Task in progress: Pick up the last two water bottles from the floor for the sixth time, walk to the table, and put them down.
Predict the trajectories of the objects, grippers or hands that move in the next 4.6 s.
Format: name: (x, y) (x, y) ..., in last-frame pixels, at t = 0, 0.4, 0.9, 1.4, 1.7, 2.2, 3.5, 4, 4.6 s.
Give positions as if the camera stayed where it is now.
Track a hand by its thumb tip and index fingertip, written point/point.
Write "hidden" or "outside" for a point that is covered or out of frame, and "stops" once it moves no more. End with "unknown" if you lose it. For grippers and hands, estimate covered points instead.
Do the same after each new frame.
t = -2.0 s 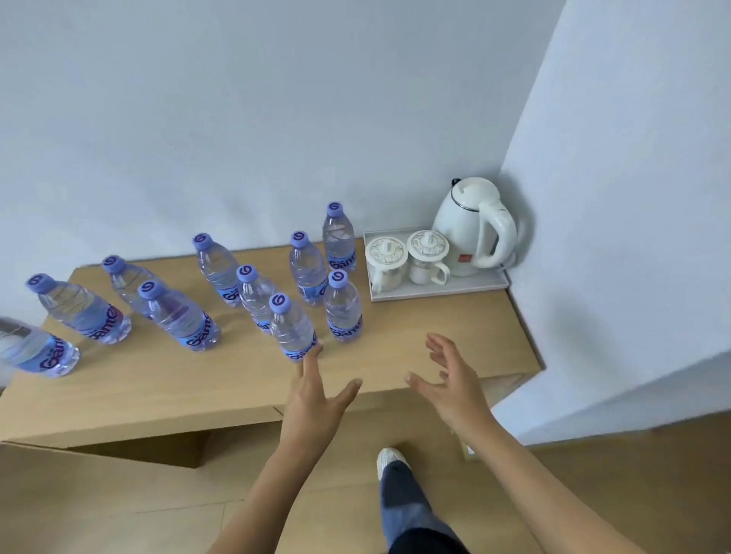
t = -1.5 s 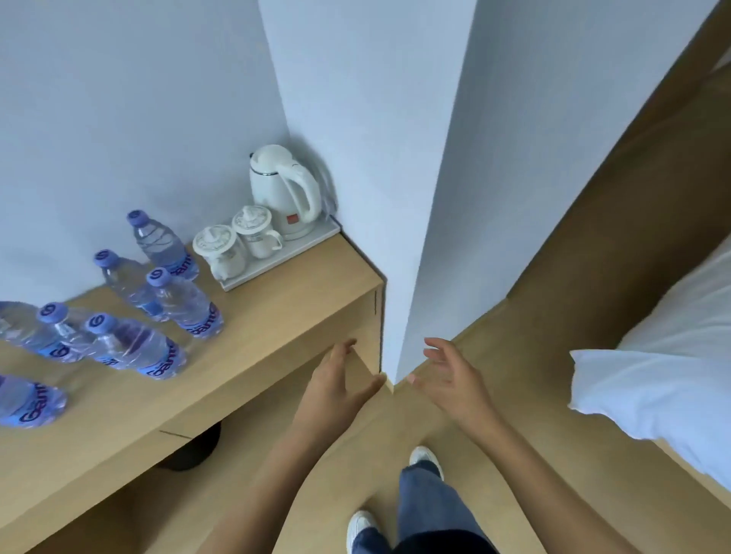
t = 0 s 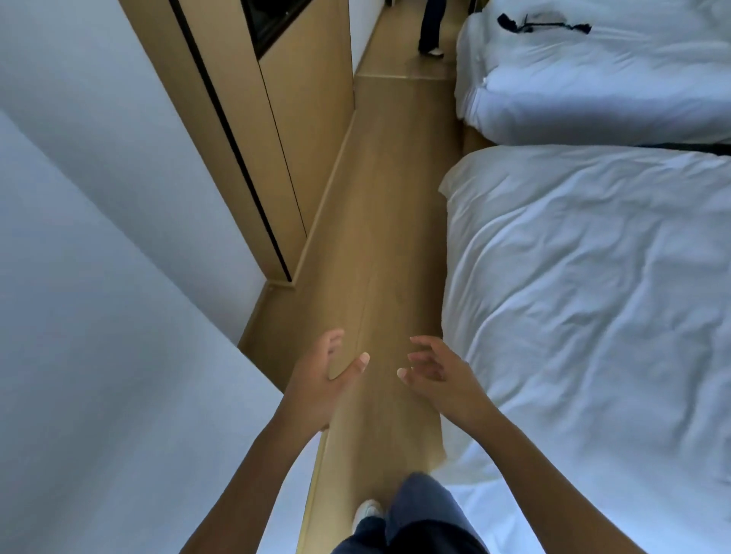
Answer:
left hand: (366, 353)/(344, 325) (392, 202)/(376, 192) (393, 108)/(381, 107) (379, 54)/(372, 54) (387, 32)/(381, 33) (396, 6)/(391, 8) outside outside outside
right hand: (398, 370)/(409, 340) (412, 220)/(420, 208) (409, 125)/(415, 119) (393, 68)/(398, 66) (402, 46)/(407, 44) (410, 14)/(414, 13) outside outside outside

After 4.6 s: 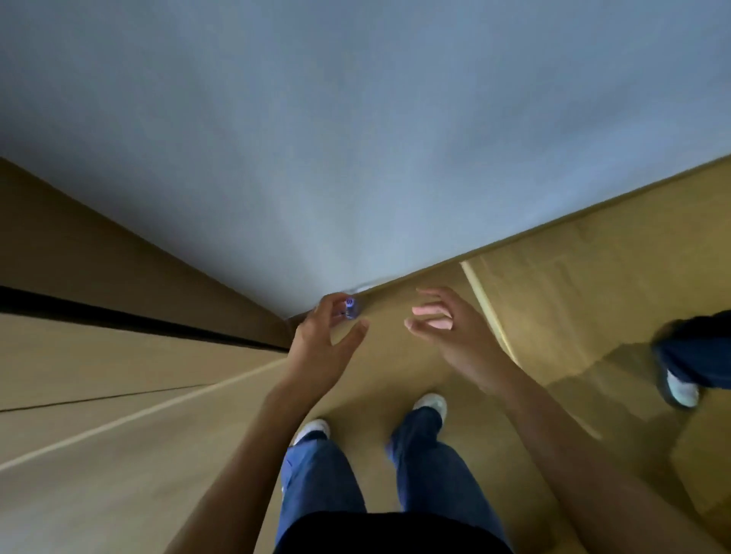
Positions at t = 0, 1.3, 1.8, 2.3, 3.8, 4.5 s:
clear water bottle with blue cap: (331, 312) (331, 312) (332, 311) (335, 322) (273, 352) outside
clear water bottle with blue cap: (351, 307) (351, 307) (351, 304) (354, 309) (324, 312) outside
left hand: (366, 319)/(352, 297) (341, 323)/(329, 313) (345, 316)/(329, 300) (341, 317)/(333, 309) (281, 334)/(263, 321) outside
right hand: (408, 320)/(415, 289) (359, 317)/(359, 300) (347, 316)/(346, 303) (350, 321)/(349, 305) (305, 330)/(297, 305) outside

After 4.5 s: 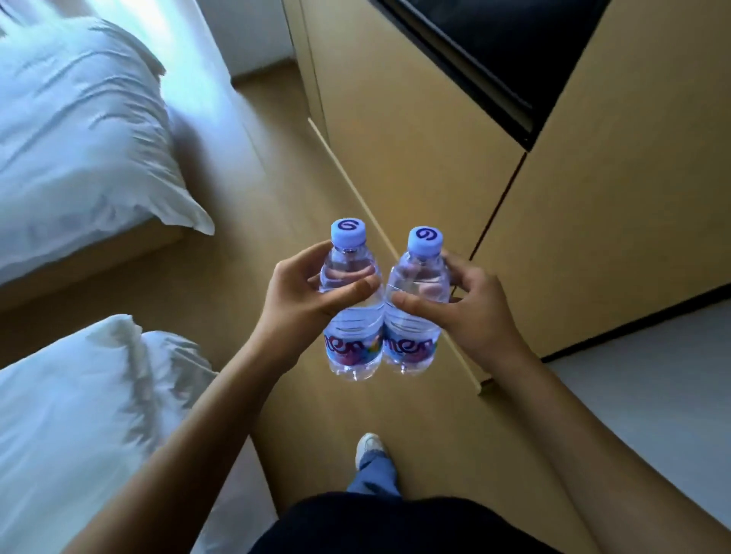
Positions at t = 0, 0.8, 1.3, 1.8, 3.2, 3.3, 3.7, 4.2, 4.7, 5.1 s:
clear water bottle with blue cap: (352, 302) (202, 72) outside outside outside outside outside outside outside outside
clear water bottle with blue cap: (416, 302) (239, 51) outside outside outside outside outside outside outside outside
left hand: (374, 283)/(367, 260) (211, 56)/(203, 51) outside outside outside outside outside outside outside outside
right hand: (395, 299)/(408, 263) (228, 62)/(230, 44) outside outside outside outside outside outside outside outside

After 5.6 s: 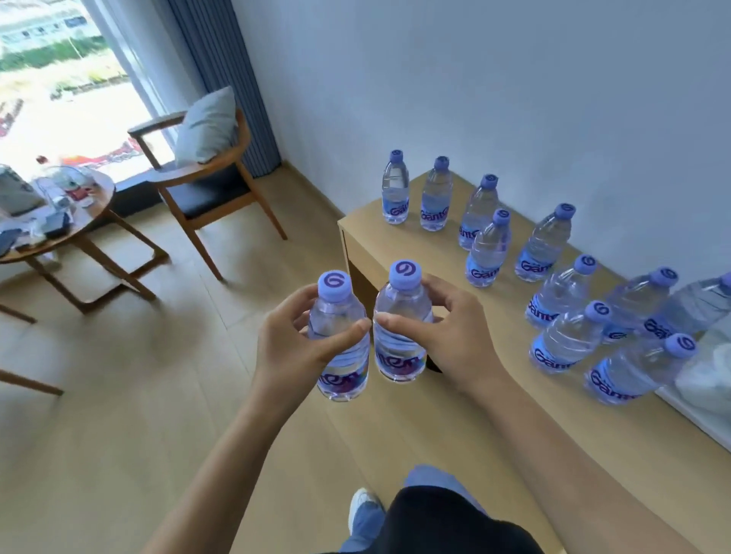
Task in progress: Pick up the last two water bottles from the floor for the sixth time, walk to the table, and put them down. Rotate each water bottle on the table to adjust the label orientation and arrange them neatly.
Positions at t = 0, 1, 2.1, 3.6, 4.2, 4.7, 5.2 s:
clear water bottle with blue cap: (339, 337) (405, 162) (397, 162) (401, 50) stops
clear water bottle with blue cap: (402, 322) (440, 182) (433, 194) (437, 181) stops
clear water bottle with blue cap: (488, 249) (488, 249) (488, 249) (519, 144) outside outside outside
left hand: (367, 329)/(347, 297) (420, 196)/(407, 177) (411, 211)/(408, 188) (494, 145)/(518, 111) outside outside outside
right hand: (380, 320)/(392, 291) (424, 197)/(442, 180) (424, 216)/(444, 197) (507, 114)/(527, 102) outside outside outside

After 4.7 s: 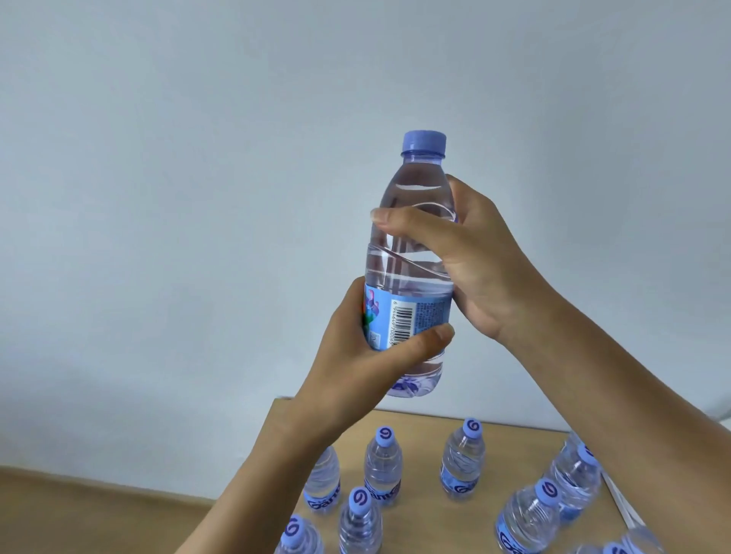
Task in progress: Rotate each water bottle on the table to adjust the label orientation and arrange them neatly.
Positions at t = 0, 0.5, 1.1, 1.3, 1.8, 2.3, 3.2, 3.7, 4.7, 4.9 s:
clear water bottle with blue cap: (411, 265) (419, 276) (429, 274) (428, 275) (435, 278) (433, 274) (445, 273) (447, 263) (437, 261) (436, 271)
left hand: (447, 335)/(417, 289) (454, 350)/(436, 306) (480, 356)/(445, 296) (475, 357)/(440, 296) (491, 362)/(439, 294) (489, 363)/(440, 310) (499, 367)/(446, 309) (490, 373)/(459, 319) (493, 361)/(454, 318) (488, 364)/(445, 317)
right hand: (376, 221)/(391, 206) (395, 233)/(389, 217) (402, 230)/(397, 214) (405, 232)/(397, 213) (409, 234)/(412, 211) (397, 227)/(412, 196) (409, 240)/(431, 202) (433, 234)/(431, 189) (420, 225)/(420, 192) (413, 237)/(422, 207)

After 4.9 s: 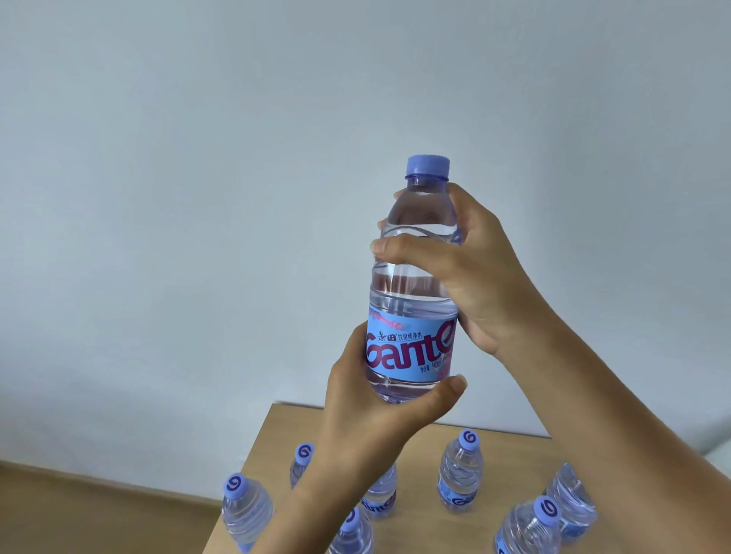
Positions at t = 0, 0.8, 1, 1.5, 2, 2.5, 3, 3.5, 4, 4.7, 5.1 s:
clear water bottle with blue cap: (415, 281) (409, 287) (411, 289) (412, 308) (405, 317) (350, 318) (296, 335) (279, 398) (278, 420) (282, 393) (284, 388)
left hand: (463, 387)/(421, 332) (454, 390)/(427, 340) (456, 391)/(431, 340) (454, 397)/(430, 355) (441, 399)/(413, 353) (373, 382)/(355, 350) (299, 390)/(302, 364) (281, 442)/(285, 407) (280, 459)/(282, 427) (283, 425)/(284, 399) (283, 421)/(285, 394)
right hand: (378, 249)/(392, 214) (379, 255)/(383, 220) (390, 259)/(387, 228) (390, 268)/(381, 253) (393, 274)/(382, 268) (337, 285)/(335, 277) (283, 311)/(288, 300) (260, 397)/(269, 374) (258, 423)/(265, 397) (266, 395)/(276, 370) (270, 389)/(284, 370)

